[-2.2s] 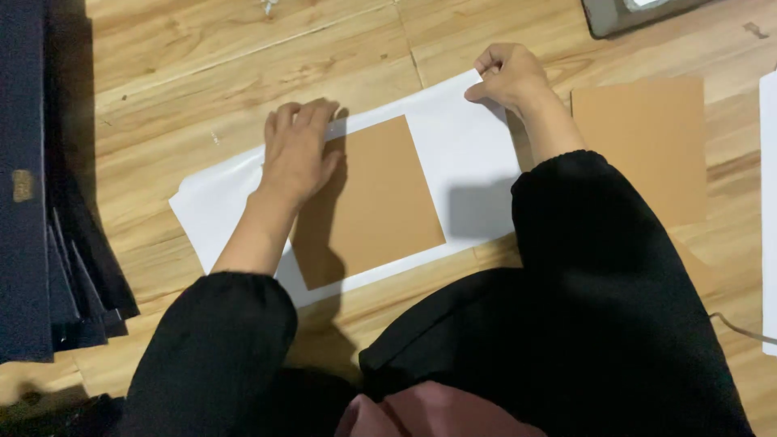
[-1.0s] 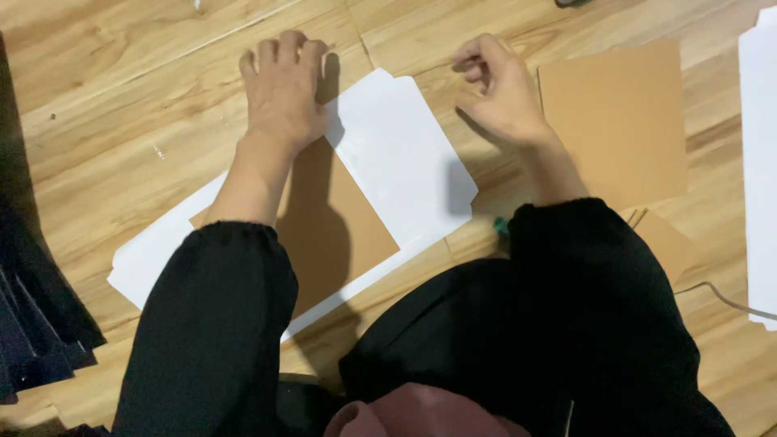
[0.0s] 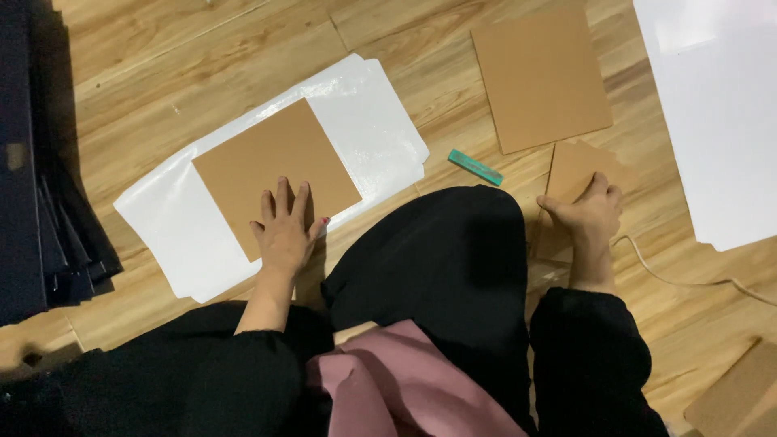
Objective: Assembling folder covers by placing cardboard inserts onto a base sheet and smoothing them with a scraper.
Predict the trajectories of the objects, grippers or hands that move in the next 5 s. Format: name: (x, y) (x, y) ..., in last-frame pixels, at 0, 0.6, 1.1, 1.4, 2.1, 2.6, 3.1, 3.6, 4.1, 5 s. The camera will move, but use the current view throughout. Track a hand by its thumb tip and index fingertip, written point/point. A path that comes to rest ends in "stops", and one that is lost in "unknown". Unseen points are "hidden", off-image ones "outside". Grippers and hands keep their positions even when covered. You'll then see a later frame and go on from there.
narrow cardboard insert: (578, 200) (449, 77) (381, 104) (364, 106) (386, 99) (364, 125) (358, 127) stops
left hand: (322, 221)/(305, 188) (379, 131)/(363, 119) (345, 147)/(329, 136) (333, 141)/(324, 128) (326, 147)/(321, 131) (352, 167)/(319, 115) (350, 172)/(321, 120) stops
right hand: (536, 201)/(598, 177) (480, 75)/(464, 63) (410, 100)/(414, 98) (397, 98)/(401, 99) (404, 99)/(407, 91) (386, 122)/(391, 99) (385, 129)/(392, 106) (386, 129)/(392, 110) stops

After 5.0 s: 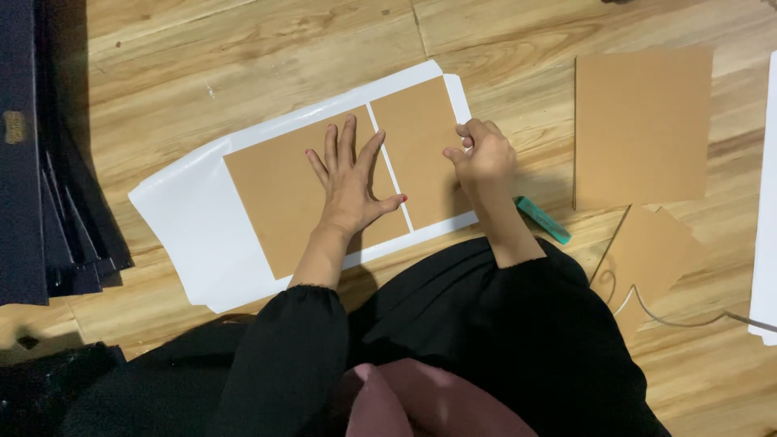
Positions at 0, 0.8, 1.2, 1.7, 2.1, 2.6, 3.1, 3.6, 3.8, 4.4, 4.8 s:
white-backed folder cover sheet: (313, 188) (313, 188) (313, 188) (336, 172) (362, 140) (367, 134) (365, 136) stops
large square cardboard insert: (317, 189) (317, 189) (317, 189) (339, 173) (363, 141) (367, 136) (365, 138) stops
narrow cardboard insert: (424, 153) (429, 152) (430, 160) (447, 138) (467, 87) stops
narrow cardboard insert: (636, 262) (636, 262) (636, 262) (632, 265) (628, 267) (639, 267) (693, 223) (370, 181) (323, 217) (270, 190) (269, 192)
left hand: (404, 201)/(382, 134) (405, 202)/(384, 134) (406, 194)/(362, 124) (344, 241)/(319, 188) (333, 190)/(297, 151) (199, 151)/(193, 155) (208, 174)/(189, 149) (327, 215)/(325, 204) (282, 237)/(278, 231) (245, 219)/(241, 218) (240, 224)/(238, 219)
right hand: (449, 151)/(458, 132) (470, 167)/(472, 157) (473, 171)/(474, 160) (607, 194)/(644, 186) (620, 254)/(658, 276) (627, 254)/(673, 274) (737, 229)/(751, 238) (407, 172)/(412, 166) (354, 209)/(364, 195) (301, 169)/(295, 160) (305, 182)/(298, 169)

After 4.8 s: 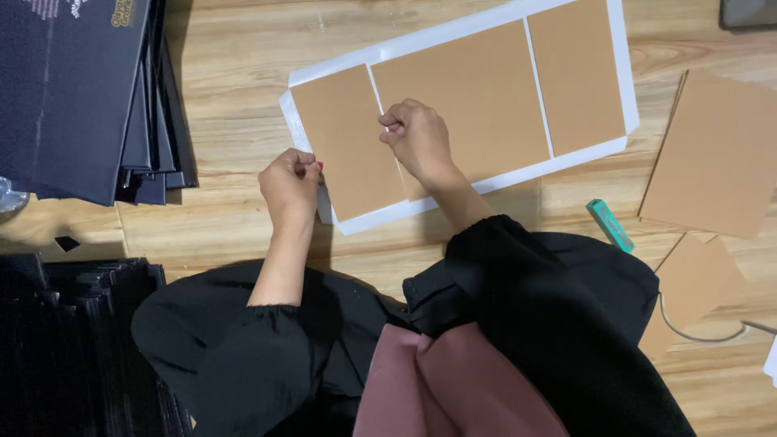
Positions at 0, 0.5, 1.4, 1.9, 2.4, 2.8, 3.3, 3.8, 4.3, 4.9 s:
left hand: (315, 167)/(314, 162) (315, 169)/(314, 165) (317, 169)/(315, 166) (317, 167)/(317, 164) (318, 167)/(317, 164) (317, 168)/(317, 165) (319, 168)/(319, 165) (316, 167)/(315, 165) (321, 179)/(304, 131) (325, 191)/(311, 136)

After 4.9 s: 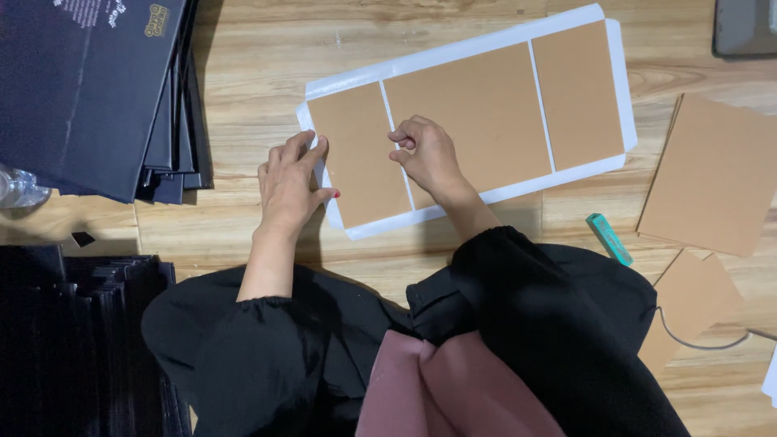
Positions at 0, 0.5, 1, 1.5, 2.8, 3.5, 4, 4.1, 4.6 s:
white-backed folder cover sheet: (467, 124) (469, 127) (440, 98) (385, 82) (404, 159) (394, 110) (384, 82) (381, 87) (381, 89)
large square cardboard insert: (467, 124) (469, 127) (441, 98) (386, 77) (400, 152) (392, 104) (383, 73) (381, 81) (381, 89)
narrow cardboard insert: (578, 95) (587, 98) (554, 118) (431, 186) (441, 245) (436, 208) (433, 186) (429, 193) (419, 201)
narrow cardboard insert: (359, 154) (360, 152) (335, 74) outside (352, 38) outside outside outside outside
left hand: (335, 197)/(324, 144) (403, 197)/(383, 147) (438, 163)/(415, 125) (420, 190)/(404, 140) (362, 261)/(357, 254) (368, 215)/(358, 200) (400, 151)/(403, 122) (396, 157)/(403, 128) (397, 98)/(465, 60)
right hand: (395, 158)/(394, 141) (470, 115)/(464, 102) (536, 146)/(560, 126) (479, 193)/(494, 172) (503, 280)/(496, 278) (483, 240)/(477, 247) (477, 187)/(512, 166) (474, 192)/(508, 172) (464, 208)/(496, 177)

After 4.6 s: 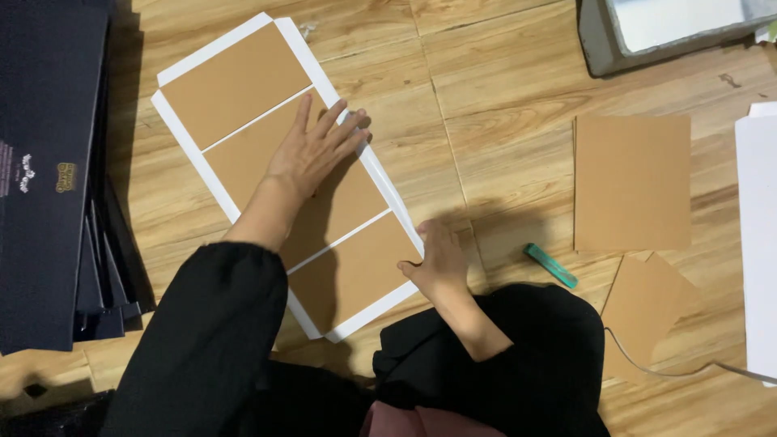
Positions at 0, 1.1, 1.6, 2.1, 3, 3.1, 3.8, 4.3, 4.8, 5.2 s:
green scraper: (551, 266) (551, 266) (551, 266) (391, 198) (394, 256) (387, 195) (336, 144) (305, 84) (283, 42) (267, 24)
left hand: (310, 183)/(361, 138) (338, 118)/(361, 101) (375, 227)/(371, 179) (348, 207)/(362, 182) (345, 205)/(360, 184) (344, 205)/(359, 184) (342, 206)/(357, 183) (343, 207)/(358, 181) (343, 207)/(354, 183) (340, 208)/(353, 185)
right hand: (400, 267)/(422, 232) (401, 265)/(392, 211) (489, 247)/(492, 216) (391, 208)/(396, 190) (400, 258)/(400, 242) (384, 218)/(388, 201) (337, 152)/(342, 139) (313, 99)/(319, 88) (296, 65)/(308, 56) (284, 41)/(297, 34)

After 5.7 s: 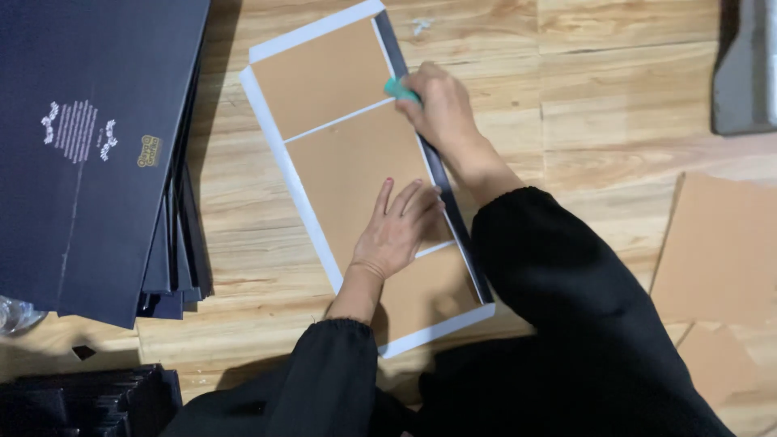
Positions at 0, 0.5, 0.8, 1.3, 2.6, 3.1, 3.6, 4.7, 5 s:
green scraper: (403, 92) (425, 131) (430, 150) (467, 196) (468, 257) (449, 225) (425, 83) (396, 83) (438, 208)
left hand: (420, 228)/(442, 205) (421, 229)/(440, 210) (420, 228)/(440, 210) (413, 221)/(436, 188) (414, 240)/(410, 198) (409, 233)/(402, 192) stops
right hand: (399, 101)/(405, 88) (415, 143)/(424, 127) (422, 158)/(429, 145) (448, 207)/(465, 194) (462, 266)/(470, 251) (452, 227)/(460, 214) (414, 101)/(426, 95) (398, 97)/(404, 83) (432, 212)/(435, 196)

